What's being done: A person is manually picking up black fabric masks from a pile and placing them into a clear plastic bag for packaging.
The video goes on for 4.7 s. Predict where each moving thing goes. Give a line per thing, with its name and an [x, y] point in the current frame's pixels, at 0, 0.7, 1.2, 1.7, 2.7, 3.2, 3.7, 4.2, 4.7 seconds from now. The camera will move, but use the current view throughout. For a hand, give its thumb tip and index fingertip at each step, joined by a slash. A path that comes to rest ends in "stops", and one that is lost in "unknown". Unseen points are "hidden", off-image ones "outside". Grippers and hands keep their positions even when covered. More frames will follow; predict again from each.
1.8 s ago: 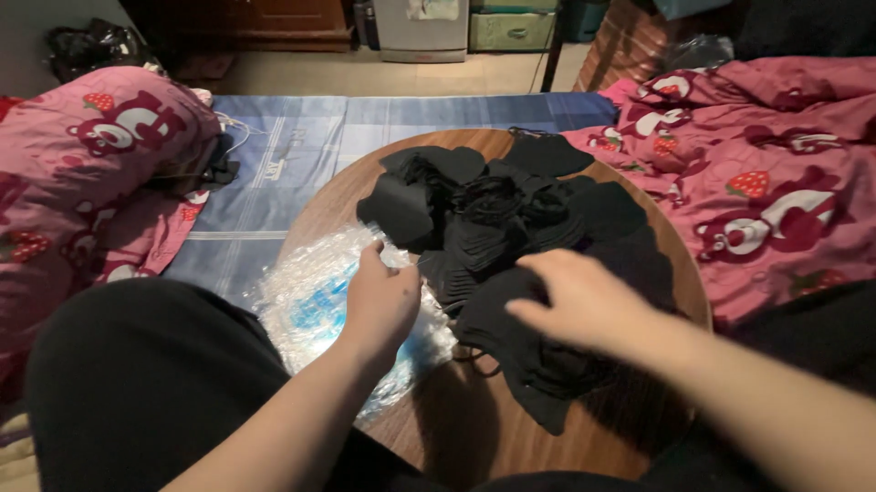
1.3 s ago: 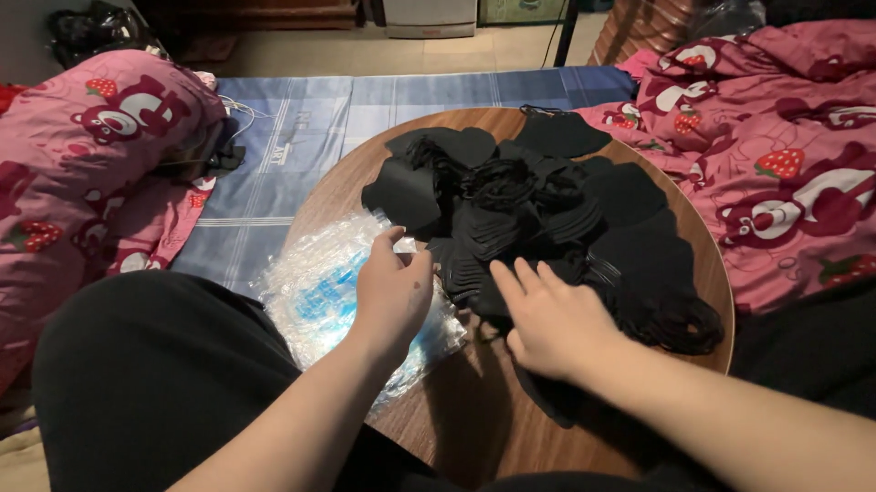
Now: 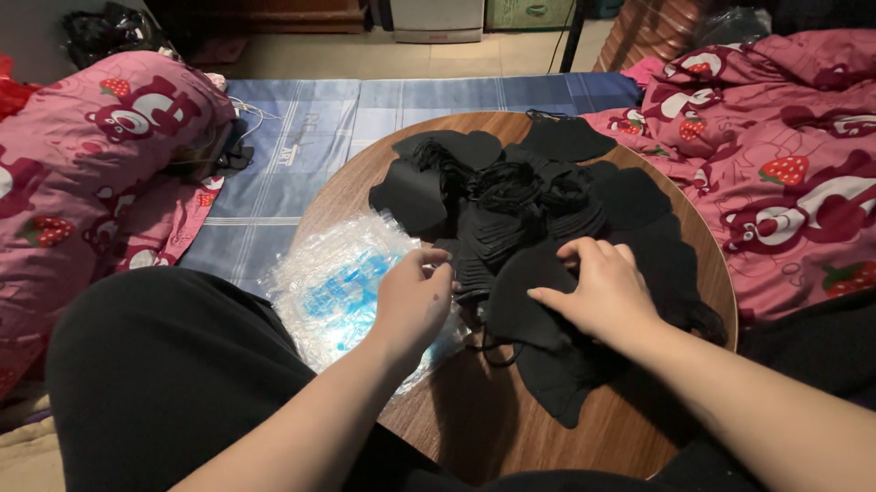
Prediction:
stack of black fabric masks: [534, 298] [526, 280] [476, 259] [445, 242] [474, 261] [507, 283] [510, 284] [477, 253] [443, 240]
black fabric mask: hidden hidden [541, 279] [535, 285] [526, 261] [518, 282] [519, 284] hidden hidden
left hand: [444, 268]/[442, 259] [509, 246]/[508, 271] [461, 220]/[489, 260] [424, 213]/[457, 243] [476, 224]/[500, 270] [522, 260]/[532, 299] [521, 262]/[529, 304] [462, 229]/[476, 271] [425, 223]/[452, 264]
right hand: [541, 297]/[565, 260] [545, 248]/[544, 239] [541, 294]/[561, 233] [538, 310]/[543, 240] [551, 227]/[550, 201] [531, 240]/[524, 216] [527, 245]/[518, 225] [533, 270]/[547, 265] [542, 301]/[553, 247]

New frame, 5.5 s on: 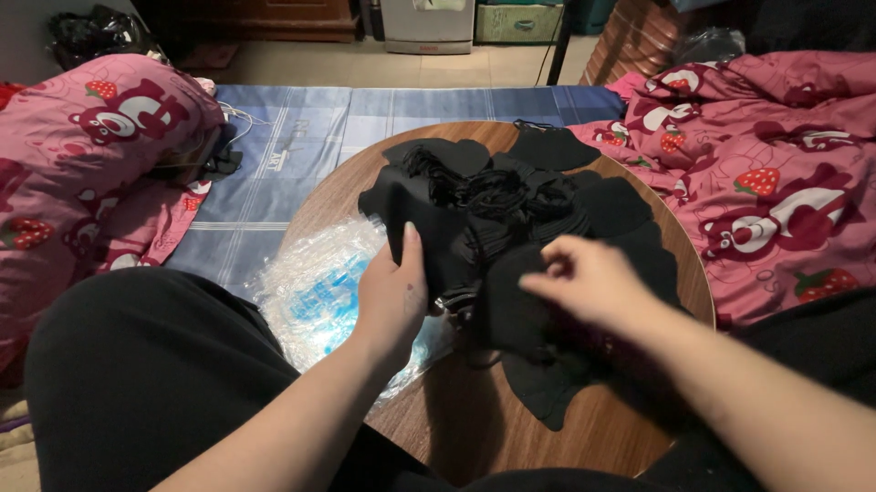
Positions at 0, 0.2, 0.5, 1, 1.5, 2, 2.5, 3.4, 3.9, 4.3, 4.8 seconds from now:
stack of black fabric masks: [427, 243] [422, 241] [452, 258] [490, 283] [493, 288] [498, 295] [439, 242] [428, 239] [431, 241] [427, 239] [443, 253]
black fabric mask: [520, 294] [564, 218] [520, 262] [501, 283] [502, 288] hidden hidden hidden hidden hidden hidden
black fabric mask: hidden hidden hidden hidden hidden hidden [517, 307] [520, 297] [520, 295] [515, 293] [524, 248]
left hand: [410, 220]/[434, 258] [401, 225]/[429, 251] [464, 230]/[484, 272] [508, 258]/[512, 296] [507, 263]/[511, 306] [518, 296]/[509, 331] [420, 215]/[443, 246] [403, 222]/[427, 241] [413, 224]/[440, 248] [406, 221]/[434, 247] [445, 228]/[470, 268]
right hand: [530, 285]/[545, 258] [598, 188]/[606, 185] [550, 223]/[550, 203] [520, 244]/[513, 223] [519, 246]/[513, 225] [487, 278]/[474, 243] [523, 274]/[520, 246] [522, 316]/[540, 252] [523, 318]/[533, 263] [519, 294]/[533, 278] [560, 219]/[565, 201]

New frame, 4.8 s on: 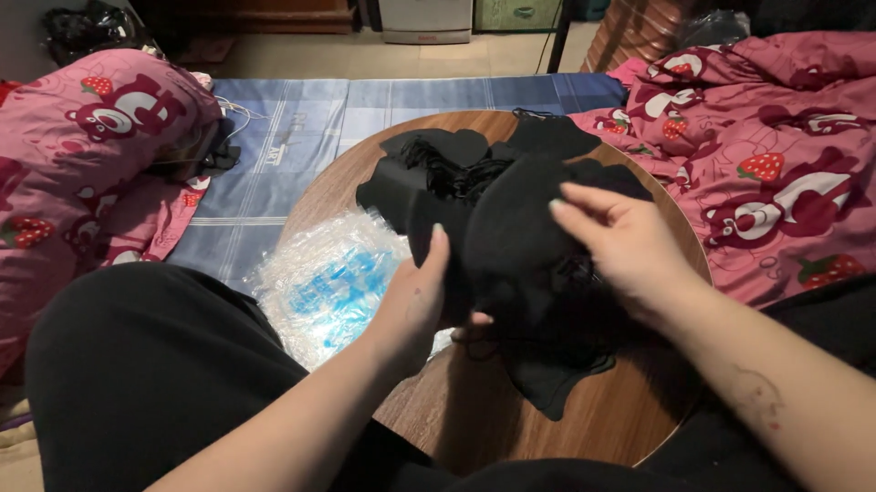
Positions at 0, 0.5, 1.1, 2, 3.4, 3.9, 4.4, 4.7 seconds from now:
stack of black fabric masks: [441, 246] [486, 269] [491, 270] [452, 244] [450, 247] [472, 267] [490, 275] [493, 277]
black fabric mask: [523, 239] [495, 268] hidden hidden hidden hidden hidden hidden
black fabric mask: hidden hidden hidden [521, 293] [580, 194] [536, 247] [506, 275] [501, 277]
left hand: [442, 220]/[468, 260] [499, 244]/[504, 278] [502, 258]/[504, 291] [442, 213]/[463, 255] [435, 221]/[464, 255] [477, 224]/[488, 267] [475, 233]/[501, 280] [501, 243]/[515, 277]
right hand: [559, 210]/[564, 191] [510, 245]/[506, 220] [498, 254]/[501, 195] [522, 265]/[520, 245] [620, 171]/[613, 168] [547, 195]/[550, 176] [515, 241]/[510, 217] [512, 241]/[505, 219]

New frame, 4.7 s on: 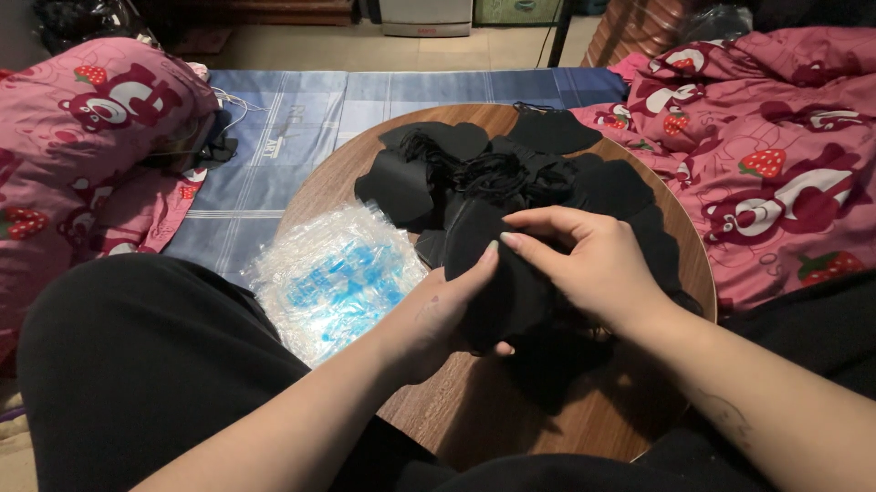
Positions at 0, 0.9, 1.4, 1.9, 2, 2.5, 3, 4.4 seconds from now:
stack of black fabric masks: [493, 273] [498, 277] [497, 271] [457, 238] [438, 235] [428, 231] [430, 231] [486, 266]
black fabric mask: [526, 293] [526, 293] [526, 293] [526, 293] [526, 293] [528, 285] [527, 278] [496, 266]
left hand: [501, 239]/[515, 273] [485, 293]/[488, 277] [488, 293]/[484, 282] [441, 199]/[463, 251] [415, 184]/[445, 236] [398, 185]/[430, 234] [395, 190]/[425, 236] [494, 238]/[515, 275]
right hand: [513, 237]/[506, 215] [483, 247]/[497, 213] [477, 260]/[490, 226] [523, 255]/[521, 229] [528, 253]/[527, 230] [532, 298]/[547, 243] [527, 285]/[538, 266] [509, 234]/[510, 220]

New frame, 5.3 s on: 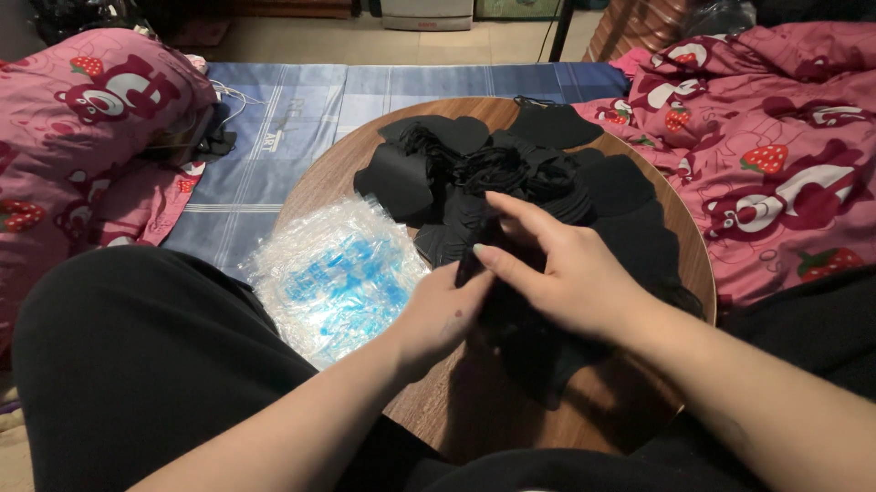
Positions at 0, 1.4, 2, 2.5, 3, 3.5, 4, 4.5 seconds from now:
stack of black fabric masks: [493, 267] [461, 247] [484, 265] [490, 270] [490, 270] [488, 265] [450, 244] [455, 248]
black fabric mask: hidden [595, 160] [498, 261] [497, 269] hidden hidden hidden hidden
black fabric mask: hidden hidden hidden hidden [630, 249] [630, 249] [630, 249] [612, 247]
left hand: [501, 253]/[497, 297] [447, 211]/[490, 250] [499, 227]/[510, 270] [518, 251]/[512, 278] [519, 284]/[511, 301] [505, 280]/[501, 307] [440, 193]/[453, 243] [445, 197]/[456, 245]
right hand: [487, 256]/[486, 201] [641, 133]/[633, 137] [515, 227]/[503, 202] [510, 223]/[495, 203] [486, 250]/[476, 194] [487, 268]/[483, 196] [559, 234]/[589, 201] [588, 262]/[614, 221]

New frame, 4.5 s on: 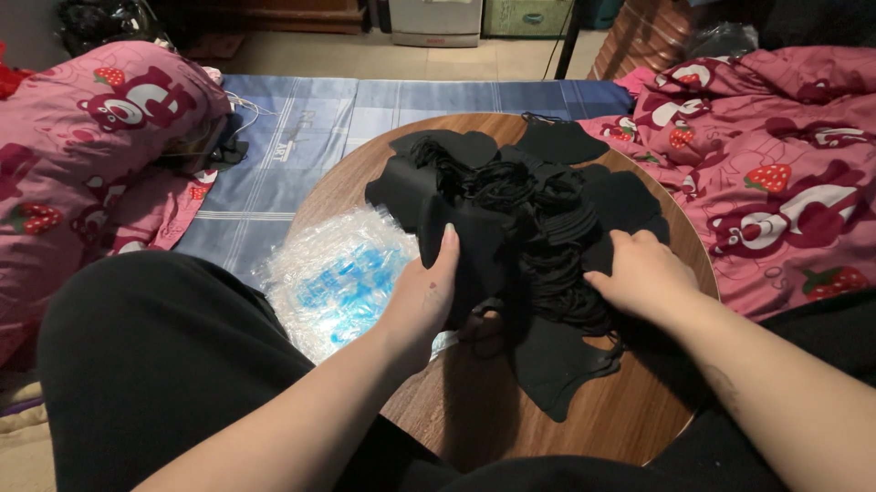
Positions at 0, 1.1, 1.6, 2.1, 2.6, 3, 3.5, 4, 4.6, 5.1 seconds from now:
stack of black fabric masks: [465, 257] [467, 257] [499, 277] [502, 277] [505, 270] [505, 270] [505, 270] [506, 270] [433, 215] [411, 204]
black fabric mask: [619, 260] [540, 247] [512, 278] hidden hidden hidden hidden hidden hidden hidden
left hand: [458, 207]/[465, 254] [479, 227]/[497, 271] [528, 250]/[524, 287] [522, 265]/[516, 302] [514, 299]/[508, 290] [511, 302]/[510, 297] [508, 303]/[507, 292] [508, 298]/[509, 292] [427, 191]/[447, 234] [397, 183]/[422, 216]
right hand: [594, 275]/[620, 235] [561, 220]/[559, 197] [527, 235]/[515, 216] [513, 239]/[514, 212] [486, 254]/[496, 227] [489, 253]/[497, 228] [490, 255]/[498, 226] [488, 257]/[496, 229] [535, 257]/[526, 207] [529, 230]/[522, 217]

